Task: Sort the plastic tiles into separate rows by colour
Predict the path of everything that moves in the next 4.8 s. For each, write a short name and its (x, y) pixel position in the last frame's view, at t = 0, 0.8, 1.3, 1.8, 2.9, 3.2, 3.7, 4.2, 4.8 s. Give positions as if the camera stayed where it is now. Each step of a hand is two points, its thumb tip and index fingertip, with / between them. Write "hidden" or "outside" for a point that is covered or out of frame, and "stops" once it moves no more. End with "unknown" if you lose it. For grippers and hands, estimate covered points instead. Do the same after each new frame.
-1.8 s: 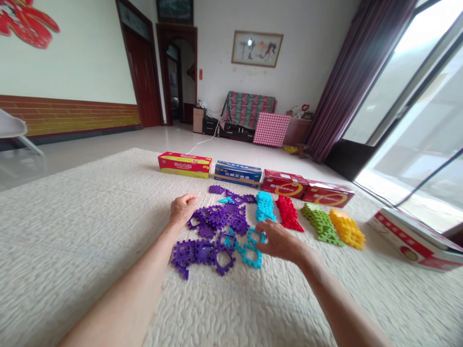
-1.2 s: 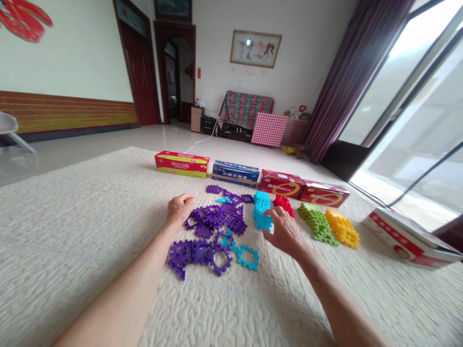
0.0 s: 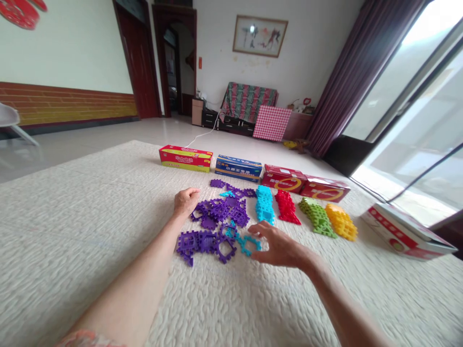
light blue square frame tile: (250, 246) (264, 221) (265, 214) (266, 208) hidden hidden hidden hidden hidden
light blue triangle tile: (228, 194) (228, 194) (228, 194) (224, 195) (265, 222) (264, 224) (268, 226) stops
light blue triangle tile: (233, 234) (233, 234) (233, 234) (233, 234) (233, 234) (233, 234) (227, 234) (228, 226) (233, 231)
right hand: (255, 251)/(249, 234) (270, 228)/(266, 211) (240, 202)/(235, 198) (227, 197)/(225, 194) (269, 227)/(264, 218) (266, 232)/(260, 224) (237, 238)/(236, 238) (240, 230)/(234, 227) (245, 228)/(236, 224)

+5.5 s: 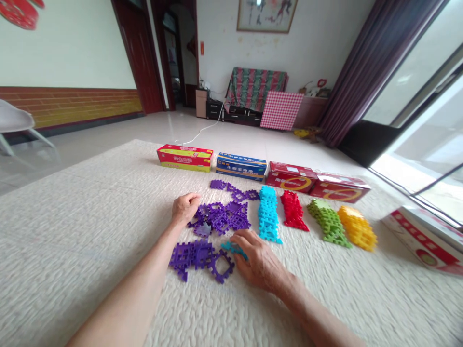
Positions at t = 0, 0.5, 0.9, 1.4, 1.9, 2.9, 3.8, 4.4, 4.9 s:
light blue triangle tile: (234, 250) (268, 237) stops
pile of purple tiles: (213, 229) (213, 229) (213, 229) (213, 229) (213, 229) (213, 229) (214, 234) (207, 237) (206, 237)
right hand: (240, 253)/(230, 241) (278, 245)/(266, 231) (275, 246)/(269, 231) (278, 248)/(274, 238) (278, 245)/(271, 240) (277, 247)/(270, 239) (220, 199)/(225, 192) (223, 221)/(227, 208) (221, 225)/(224, 212)

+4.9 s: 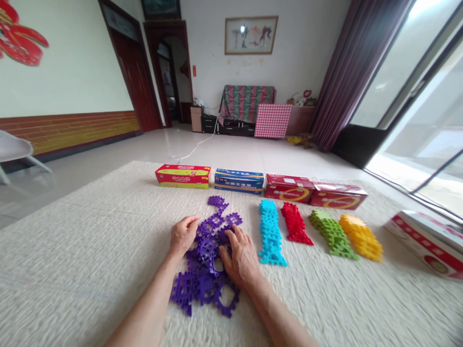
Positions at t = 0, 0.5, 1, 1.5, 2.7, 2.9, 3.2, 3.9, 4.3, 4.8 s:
solid purple square tile: (216, 200) (216, 200) (216, 200) (207, 209) (228, 205) (228, 205) (228, 205) (228, 205) (228, 205) hidden
purple cut-out square tile: hidden hidden hidden hidden hidden hidden (202, 220) (212, 218) (228, 228) (235, 204)
pile of purple tiles: (210, 260) (210, 259) (211, 256) (211, 256) (211, 256) (205, 261) (192, 267) (202, 270) stops
left hand: (198, 221)/(200, 218) (195, 217)/(199, 214) (194, 205)/(199, 202) (190, 203)/(194, 197) (192, 204)/(196, 199) stops
right hand: (224, 246)/(226, 231) (228, 228)/(232, 216) (217, 208)/(216, 198) (206, 211)/(204, 205) (220, 223)/(222, 212) (217, 238)/(218, 221) (207, 239)/(202, 224) (221, 219)/(219, 218) (241, 240)/(235, 235) (244, 210)/(241, 204)

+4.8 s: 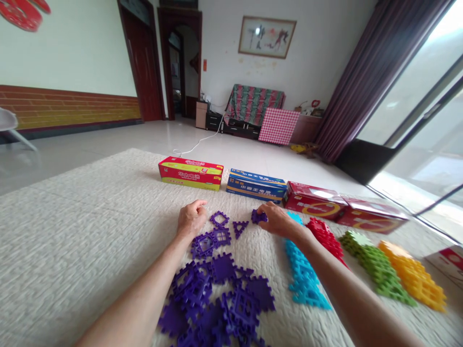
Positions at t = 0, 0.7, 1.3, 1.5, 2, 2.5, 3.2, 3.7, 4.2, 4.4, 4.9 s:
purple square tile with round hole: (219, 219) (219, 219) (219, 219) (219, 219) (226, 217) (259, 214) stops
purple window-grid square tile: (221, 236) (221, 236) (221, 236) (221, 236) (221, 236) (221, 236) (221, 236) (220, 242) (255, 234) (259, 250) (260, 243)
purple triangle tile: (239, 227) (239, 227) (228, 242) (228, 247) stops
right hand: (263, 222)/(259, 214) (256, 225)/(247, 217) (241, 245)/(230, 240) (234, 228)/(224, 225) (230, 222)/(224, 211) (259, 222)/(258, 211) (251, 228)/(242, 214) (223, 247)/(217, 238) (259, 234)/(255, 234) (265, 256)/(258, 250) (266, 251)/(258, 243)

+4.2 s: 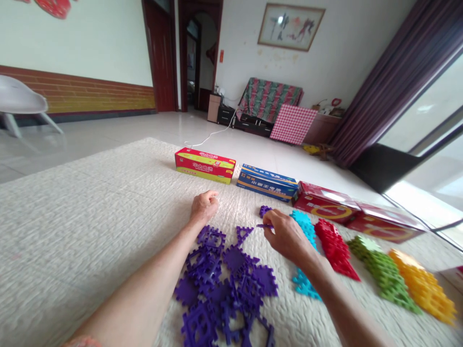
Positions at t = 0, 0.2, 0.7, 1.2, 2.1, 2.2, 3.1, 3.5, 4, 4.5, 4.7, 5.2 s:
purple window-grid square tile: (265, 227) (268, 242) (269, 235) (270, 210) (269, 210) (269, 210) (269, 210) (269, 210) hidden hidden hidden hidden
solid purple square tile: (234, 258) (234, 258) (234, 258) (234, 258) (234, 258) (236, 257) (257, 237) (255, 238) (269, 209) stops
right hand: (268, 228)/(264, 227) (272, 249)/(265, 243) (273, 244)/(266, 236) (273, 217)/(268, 206) (241, 250)/(243, 254) (245, 245)/(245, 250) (263, 243)/(263, 239) (263, 247)/(258, 238) (273, 214)/(271, 205) (257, 284)/(251, 251) outside/(251, 276) outside/(242, 273)

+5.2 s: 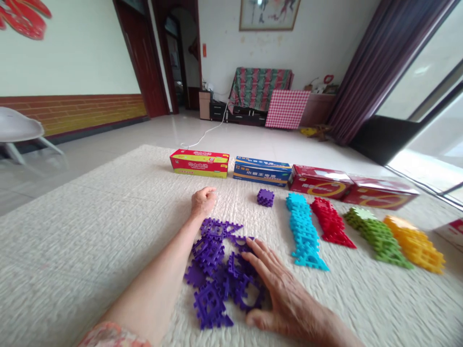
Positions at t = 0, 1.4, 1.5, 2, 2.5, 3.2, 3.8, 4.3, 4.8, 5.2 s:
pile of purple tiles: (221, 271) (212, 253) (210, 252) (208, 253) (208, 252) (209, 253) stops
left hand: (211, 195)/(215, 190) (211, 225)/(214, 215) (210, 225)/(214, 215) (208, 224)/(210, 215) (208, 224)/(209, 216) (209, 224)/(211, 216) (206, 223)/(208, 214) (207, 224)/(210, 215) stops
right hand: (250, 324)/(243, 255) (247, 271)/(247, 243) (246, 270)/(247, 242) (249, 266)/(247, 243) (250, 273)/(248, 244) (249, 275)/(247, 246) (250, 279)/(246, 251) (252, 278)/(247, 250) (255, 274)/(249, 248) (256, 274)/(249, 250)

